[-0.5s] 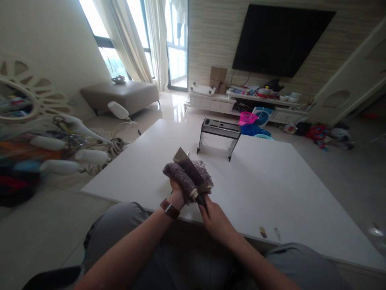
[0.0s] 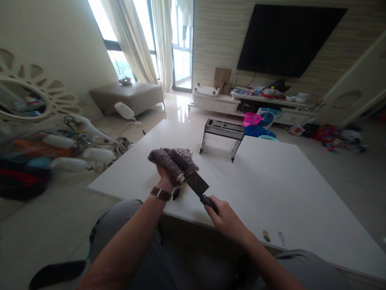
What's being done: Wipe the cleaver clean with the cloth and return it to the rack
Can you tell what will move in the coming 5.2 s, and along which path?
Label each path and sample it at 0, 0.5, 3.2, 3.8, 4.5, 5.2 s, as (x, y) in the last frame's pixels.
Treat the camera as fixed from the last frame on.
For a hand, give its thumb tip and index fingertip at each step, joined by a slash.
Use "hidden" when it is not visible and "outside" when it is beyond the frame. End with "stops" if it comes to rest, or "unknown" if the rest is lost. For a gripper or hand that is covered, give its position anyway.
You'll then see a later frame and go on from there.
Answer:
steel cleaver with black handle: (198, 185) (217, 185) (210, 173) (207, 155) (207, 182) (211, 179)
folded purple-brown cloth: hidden (187, 171) (179, 162) (210, 179) (188, 161) (175, 151)
right hand: (206, 206)/(206, 210) (227, 203)/(233, 213) (212, 201)/(213, 209) (211, 201)/(213, 207) (209, 208)/(214, 211) (220, 210)/(218, 206)

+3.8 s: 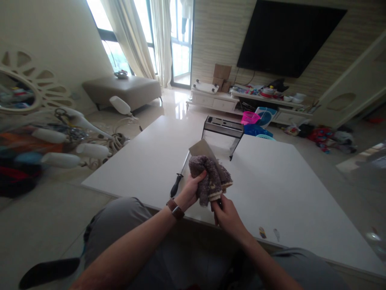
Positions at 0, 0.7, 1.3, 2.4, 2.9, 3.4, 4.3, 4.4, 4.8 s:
steel cleaver with black handle: (206, 153) (206, 180) (210, 177) (214, 172) (221, 164) (230, 160) (207, 181) (206, 178) (214, 172)
folded purple-brown cloth: (209, 177) (188, 159) (174, 148) (188, 162) (192, 163) (195, 164) (178, 156) (175, 154) (200, 169)
left hand: (207, 171)/(206, 169) (184, 152)/(185, 151) (161, 142)/(174, 138) (173, 153)/(188, 152) (177, 154)/(193, 154) (178, 155)/(193, 155) unknown
right hand: (210, 199)/(211, 205) (208, 206)/(213, 209) (219, 208)/(217, 204) (222, 194)/(224, 191) (232, 188)/(233, 184) (234, 185)/(238, 182) (216, 202)/(217, 198) (218, 200)/(220, 198) (215, 198)/(217, 196)

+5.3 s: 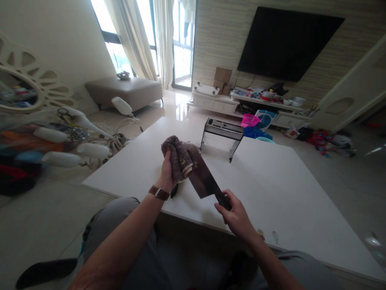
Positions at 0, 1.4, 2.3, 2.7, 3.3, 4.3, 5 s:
steel cleaver with black handle: (204, 178) (217, 172) (213, 176) (209, 180) (216, 174) (218, 158) (215, 171)
folded purple-brown cloth: (178, 158) (204, 174) (198, 168) (199, 169) (202, 171) (212, 184) (197, 168)
left hand: (171, 146)/(184, 147) (204, 168)/(206, 168) (199, 163)/(196, 160) unknown
right hand: (214, 203)/(218, 201) (215, 196)/(218, 195) (213, 199)/(216, 197) (214, 203)/(215, 199) (216, 197)/(220, 196) stops

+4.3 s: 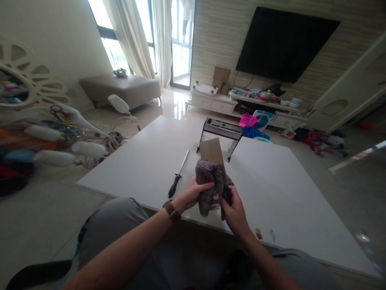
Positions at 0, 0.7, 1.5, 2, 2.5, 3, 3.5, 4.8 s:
steel cleaver with black handle: (216, 158) (214, 171) (215, 159) (211, 159) (214, 163) (214, 165) stops
folded purple-brown cloth: (210, 184) (195, 168) (190, 141) (184, 137) (192, 146) (191, 147) stops
left hand: (213, 181)/(210, 174) (200, 167)/(196, 160) (197, 137)/(192, 134) (189, 136)/(185, 132) (197, 144)/(195, 140) (197, 146)/(193, 141) stops
right hand: (218, 195)/(221, 192) (217, 197)/(220, 194) (224, 184)/(226, 183) (219, 179)/(224, 181) (223, 182)/(227, 184) (224, 185)/(227, 186) stops

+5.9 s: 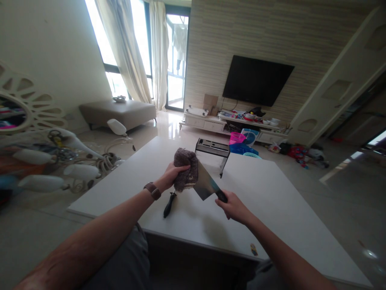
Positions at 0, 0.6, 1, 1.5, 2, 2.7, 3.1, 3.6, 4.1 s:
steel cleaver with black handle: (206, 183) (206, 183) (206, 184) (206, 184) (205, 184) (207, 194) (205, 185) stops
folded purple-brown cloth: (186, 168) (186, 168) (186, 168) (186, 169) (186, 169) (184, 176) (182, 163) (184, 169) (185, 170)
left hand: (191, 167)/(188, 162) (191, 167)/(188, 162) (192, 167)/(188, 163) (192, 168)/(188, 163) (192, 168)/(188, 163) (188, 178)/(190, 170) (186, 162)/(184, 159) (189, 169)/(188, 164) (191, 171)/(189, 165)

